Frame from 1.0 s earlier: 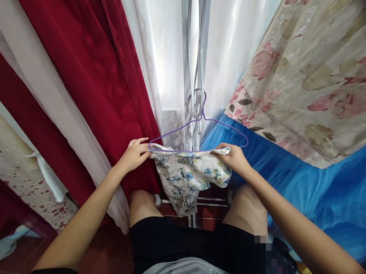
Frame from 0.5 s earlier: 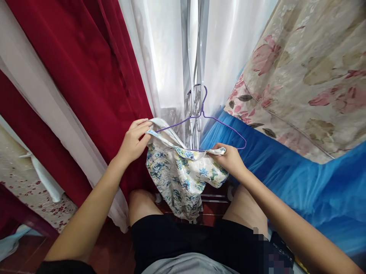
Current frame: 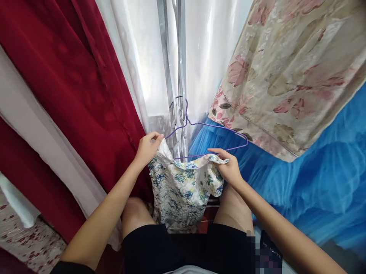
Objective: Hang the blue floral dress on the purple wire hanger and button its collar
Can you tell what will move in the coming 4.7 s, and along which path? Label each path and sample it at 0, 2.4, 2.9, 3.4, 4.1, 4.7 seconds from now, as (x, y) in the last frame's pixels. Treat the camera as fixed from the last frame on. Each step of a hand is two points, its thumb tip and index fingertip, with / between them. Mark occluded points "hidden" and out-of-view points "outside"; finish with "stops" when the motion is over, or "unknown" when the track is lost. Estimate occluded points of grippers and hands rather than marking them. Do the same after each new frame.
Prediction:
blue floral dress: (183, 186) (110, 201) (150, 189) (171, 183) (178, 169) (179, 176)
purple wire hanger: (192, 135) hidden hidden (173, 134) stops
right hand: (213, 160)/(211, 151) (225, 241)/(201, 213) (221, 215)/(205, 215) (187, 198)/(187, 209) (186, 202)/(185, 213) (179, 136)/(174, 143)

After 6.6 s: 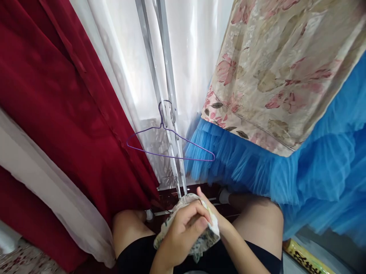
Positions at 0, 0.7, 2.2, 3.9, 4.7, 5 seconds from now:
blue floral dress: (192, 225) (207, 241) (177, 181) (176, 178) (180, 186) (191, 188)
purple wire hanger: (167, 141) (167, 141) (167, 141) (182, 122) (178, 130) (177, 138)
left hand: (208, 217)/(213, 226) (188, 236)/(186, 238) (145, 135)/(140, 139) (147, 180)/(155, 172) (174, 208)/(168, 195) (178, 216)/(174, 205)
right hand: (195, 190)/(195, 209) (211, 229)/(215, 232) (195, 143)/(187, 139) (218, 151)/(218, 133) (228, 150)/(221, 124) (227, 168)/(228, 152)

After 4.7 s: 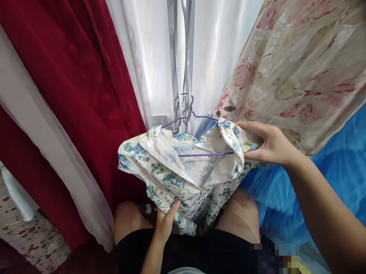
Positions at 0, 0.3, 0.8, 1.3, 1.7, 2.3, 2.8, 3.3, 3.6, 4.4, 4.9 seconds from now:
blue floral dress: (186, 179) (195, 183) (185, 180) (195, 175) (186, 173) (194, 176) (190, 169) (206, 176) (201, 184) (201, 223) (209, 209)
left hand: (177, 199)/(172, 187) (179, 207)/(176, 197) (171, 208)/(167, 200) (197, 204)/(198, 204) (197, 217)/(207, 212) (199, 137)/(200, 143) (135, 155)/(137, 164) (178, 165)/(178, 167) (174, 167)/(177, 169) (199, 183)/(214, 193) (175, 204)/(170, 206)
right hand: (236, 151)/(233, 126) (233, 168)/(237, 153) (196, 194)/(198, 208) (198, 197)/(196, 208) (203, 134)/(201, 145) (201, 144)/(199, 152) (193, 177)/(191, 186) (228, 182)/(229, 186) (219, 184)/(220, 188) (207, 205)/(202, 210) (228, 196)/(230, 196)

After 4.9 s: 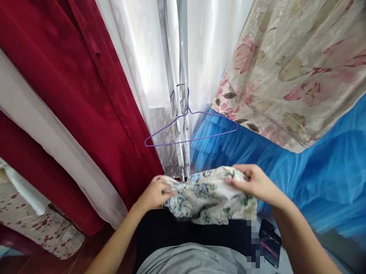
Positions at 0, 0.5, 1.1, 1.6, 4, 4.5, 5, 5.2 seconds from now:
blue floral dress: (209, 198) (184, 167) (195, 168) (189, 173) hidden (168, 179) (177, 170) (179, 174)
purple wire hanger: (190, 125) (190, 125) (190, 125) (190, 125) hidden (175, 123) stops
left hand: (176, 194)/(172, 196) (155, 137)/(157, 132) (155, 129)/(155, 125) (146, 142)/(149, 142) unknown
right hand: (228, 185)/(230, 185) (204, 141)/(207, 147) (233, 132)/(231, 136) (239, 124)/(226, 127) (220, 218)/(205, 216) (189, 193)/(189, 197) (195, 186)/(200, 198) (190, 193)/(195, 204)

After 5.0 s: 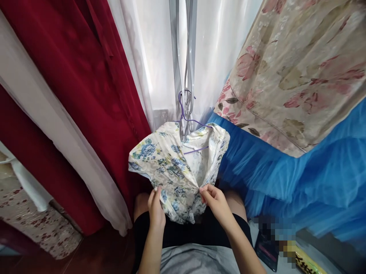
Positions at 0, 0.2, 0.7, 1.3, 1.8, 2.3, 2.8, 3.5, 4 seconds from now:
blue floral dress: (180, 171) (182, 174) (186, 167) (184, 168) (181, 167) (185, 175) (201, 197) (225, 195) (215, 167)
right hand: (198, 187)/(203, 199) (193, 194)/(198, 204) (192, 183)/(191, 187) (189, 142)/(190, 145) (185, 151)/(187, 154) (198, 175)/(199, 180) (199, 179)/(193, 180) (227, 176)/(230, 178) (223, 121)/(223, 124)

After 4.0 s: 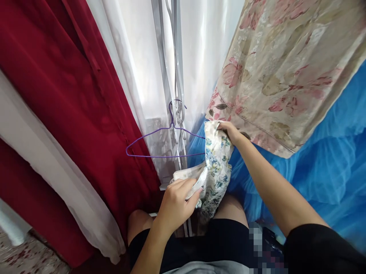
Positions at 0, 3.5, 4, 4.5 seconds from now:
blue floral dress: (212, 174) (146, 219) (178, 182) (187, 177)
purple wire hanger: (170, 139) (174, 167) (198, 131) (184, 125)
right hand: (215, 127)/(215, 129) (197, 204)/(194, 167) (202, 169)/(201, 140) (200, 158)/(195, 142)

